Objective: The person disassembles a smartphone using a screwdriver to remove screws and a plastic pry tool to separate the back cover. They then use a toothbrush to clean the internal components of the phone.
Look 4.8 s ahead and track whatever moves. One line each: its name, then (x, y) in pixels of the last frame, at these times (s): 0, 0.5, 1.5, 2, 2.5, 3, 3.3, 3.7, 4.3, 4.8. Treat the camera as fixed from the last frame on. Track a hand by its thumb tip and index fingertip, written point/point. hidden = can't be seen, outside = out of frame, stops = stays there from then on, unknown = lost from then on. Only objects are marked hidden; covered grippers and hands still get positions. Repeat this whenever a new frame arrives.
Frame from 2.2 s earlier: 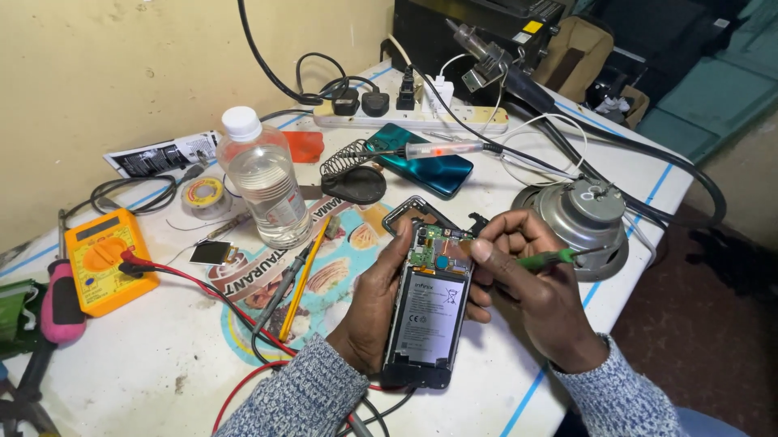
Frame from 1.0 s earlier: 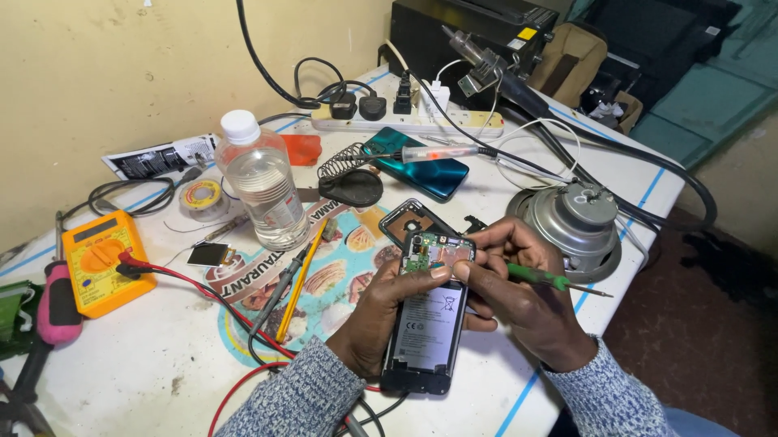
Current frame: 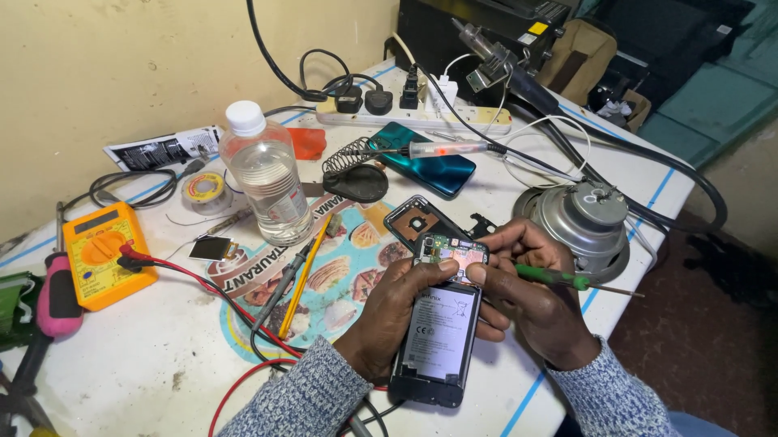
opened smartphone with exposed battery: (439, 320) (440, 321) (455, 334) (459, 343) (444, 343) (396, 332) (387, 382) (387, 408) (394, 367) (369, 408)
green screwdriver: (563, 279) (564, 280) (590, 276) (600, 277) (512, 224) (478, 226) (480, 234) (482, 245) stops
yellow toothbrush: (303, 277) (303, 277) (303, 277) (303, 277) (303, 277) (303, 277) (303, 277) (291, 292) (309, 215) (479, 247)
left hand: (449, 263)/(441, 276) (453, 263)/(493, 306) (466, 271)/(515, 304) (482, 286)/(505, 307) (490, 306)/(480, 282) (440, 274)/(421, 239) (437, 321)/(417, 262) (414, 327)/(401, 305) (411, 299)/(395, 282) (265, 177)/(147, 135)
right hand: (474, 268)/(487, 253) (475, 269)/(486, 251) (500, 252)/(498, 249) (508, 258)/(515, 262) (500, 234)/(506, 225) (495, 237)/(493, 229) (440, 240)/(435, 230) (291, 280)/(277, 269) (316, 235)/(302, 224) (483, 279)/(494, 257)

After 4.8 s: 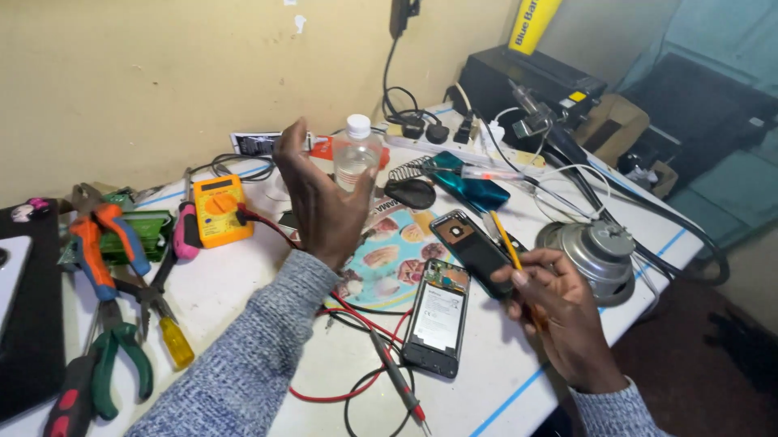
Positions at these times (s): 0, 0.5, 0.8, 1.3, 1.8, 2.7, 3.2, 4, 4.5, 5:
yellow toothbrush: (513, 257) (481, 272) (441, 269) (429, 253) (425, 254) (424, 254) (427, 255) (423, 256) (458, 227) (485, 269)
clear plastic bottle with white cap: (356, 164) (376, 180) (334, 183) (311, 186) (313, 191) (307, 187) (308, 186) (311, 187) (337, 172) (345, 179)
left hand: (367, 172)/(309, 129) (400, 210)/(398, 144) (333, 207)/(363, 154) (333, 214)/(356, 171) (316, 206)/(362, 179) (318, 204)/(362, 184) (328, 210)/(362, 185) (348, 215)/(365, 178) (365, 182)/(328, 128) (438, 249)/(422, 239)
right hand: (516, 276)/(526, 263) (494, 286)/(495, 277) (449, 280)/(442, 269) (431, 258)/(421, 243) (425, 262)/(417, 245) (425, 264)/(417, 248) (428, 263)/(421, 246) (428, 264)/(420, 246) (482, 256)/(480, 236) (510, 296)/(502, 278)

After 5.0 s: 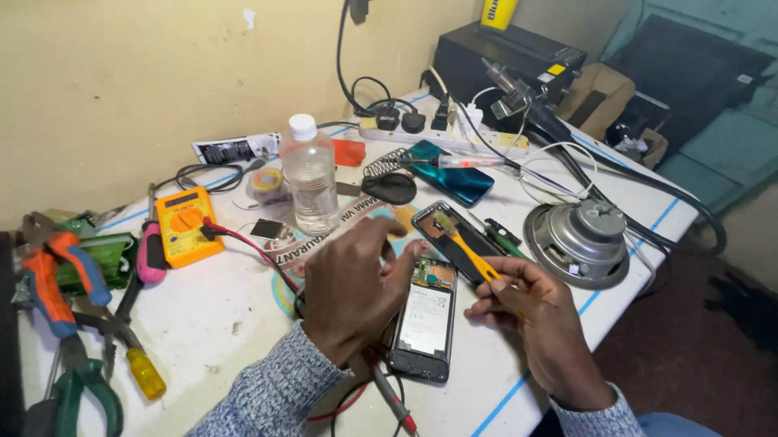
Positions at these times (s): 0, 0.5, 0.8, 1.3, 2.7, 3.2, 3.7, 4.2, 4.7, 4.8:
opened smartphone with exposed battery: (425, 319) (429, 307) (448, 268) (449, 271) (448, 272) (451, 280) (451, 275) stops
yellow toothbrush: (470, 252) (463, 265) (511, 203) (505, 225) (513, 235) (489, 239) (510, 225) stops
left hand: (411, 238)/(394, 229) (442, 282)/(439, 269) (460, 248)/(464, 232) (470, 255)/(473, 234) (472, 256)/(473, 242) (474, 257)/(476, 241) (473, 259)/(474, 233) (480, 266)/(486, 243) stops
right hand: (496, 280)/(487, 261) (477, 282)/(466, 264) (528, 227)/(525, 208) (524, 233)/(525, 228) (526, 242)/(534, 242) (505, 243)/(513, 244) (524, 230)/(530, 231) (534, 234)/(534, 235) stops

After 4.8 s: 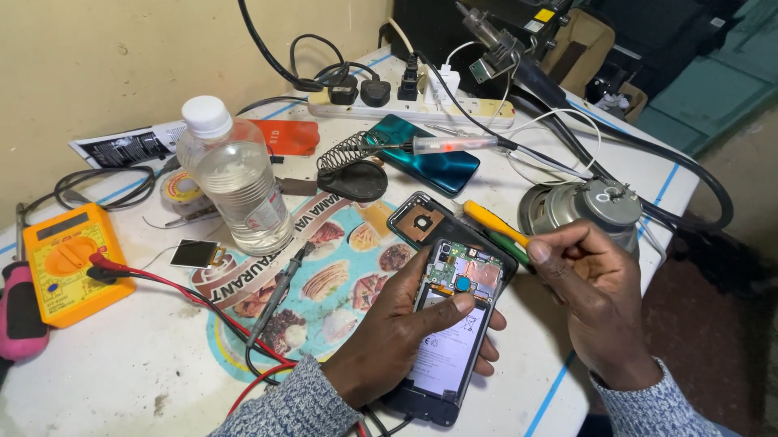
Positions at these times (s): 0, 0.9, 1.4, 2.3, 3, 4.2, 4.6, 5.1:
opened smartphone with exposed battery: (447, 331) (446, 339) (446, 336) (452, 350) (398, 293) (389, 289) (397, 290) (398, 286)
yellow toothbrush: (503, 227) (496, 265) (510, 256) (499, 263) (529, 259) (484, 285) (462, 263) (467, 330)
black phone back cover: (452, 235) (452, 235) (452, 235) (437, 243) (456, 238) (450, 250) (475, 253) (473, 275)
left hand: (475, 299)/(479, 260) (476, 297)/(477, 268) (474, 298)/(476, 267) (491, 351)/(496, 301) (416, 263)/(395, 235) (401, 251)/(382, 237) (408, 249)/(386, 235) (412, 248)/(392, 228)
right hand: (535, 248)/(538, 248) (512, 268)/(522, 269) (519, 266)/(530, 269) (474, 290)/(474, 286) (511, 269)/(521, 282) (473, 290)/(489, 300) (469, 278)/(479, 273) (440, 196)/(461, 151)

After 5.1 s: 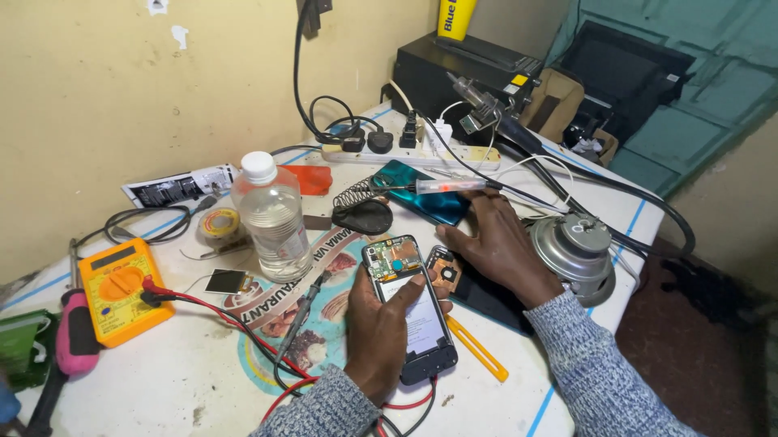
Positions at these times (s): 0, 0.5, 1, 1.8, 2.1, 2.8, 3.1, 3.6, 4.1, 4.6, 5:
opened smartphone with exposed battery: (410, 308) (406, 309) (408, 308) (406, 311) (391, 307) (396, 295) (397, 294) (397, 296) (400, 298) (415, 306) (420, 315)
shiny teal smartphone: (422, 194) (422, 195) (425, 199) (442, 222) (457, 244) (478, 273) (479, 273) (480, 274) (482, 279) (485, 288) (504, 281)
left hand: (421, 275)/(403, 258) (424, 278)/(407, 257) (425, 279)/(408, 257) (424, 276)/(406, 263) (415, 274)/(400, 259) (411, 262)/(408, 231) (414, 263)/(410, 230) (415, 265)/(409, 232) (416, 266)/(409, 233) (421, 269)/(414, 260) (429, 278)/(395, 243)
right hand: (442, 231)/(458, 193) (444, 230)/(458, 195) (443, 232)/(458, 196) (452, 246)/(468, 206) (467, 274)/(482, 229) (486, 319)/(515, 274) (486, 320)/(517, 275) (487, 318)/(518, 276) (481, 322)/(512, 271) (494, 321)/(489, 270) (526, 307)/(506, 263)

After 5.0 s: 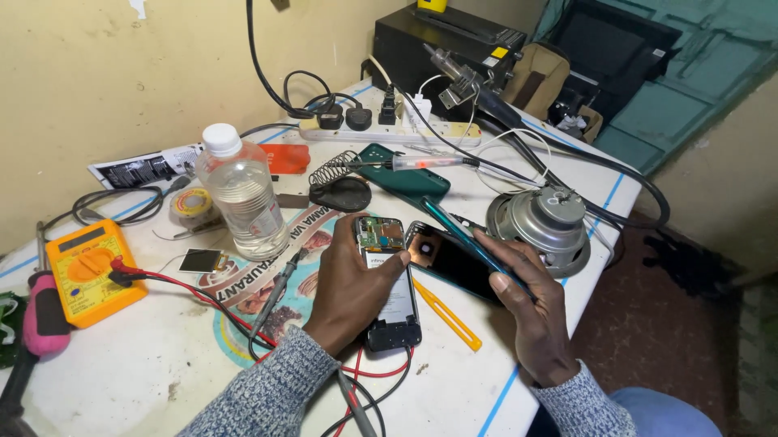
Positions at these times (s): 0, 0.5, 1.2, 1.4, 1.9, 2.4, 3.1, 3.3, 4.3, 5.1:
opened smartphone with exposed battery: (388, 283) (395, 290) (392, 323) stops
shiny teal smartphone: (475, 249) (483, 231) (418, 253) (388, 247) (387, 251) (384, 250) (397, 252) (394, 249) (396, 255) (405, 252)
left hand: (405, 251)/(372, 218) (406, 253)/(357, 241) (422, 225)/(397, 208) (392, 211)/(368, 201) (394, 212)/(359, 208) (388, 206)/(356, 206) (438, 246)/(359, 216) (436, 243)/(358, 204) (436, 247)/(361, 211) (443, 259)/(385, 202)
right hand: (498, 275)/(480, 233) (512, 270)/(494, 229) (472, 287)/(432, 256) (462, 293)/(429, 279) (454, 305)/(434, 267) (444, 313)/(431, 271) (433, 314)/(435, 271) (442, 313)/(433, 273) (445, 313)/(436, 273) (463, 310)/(436, 266)

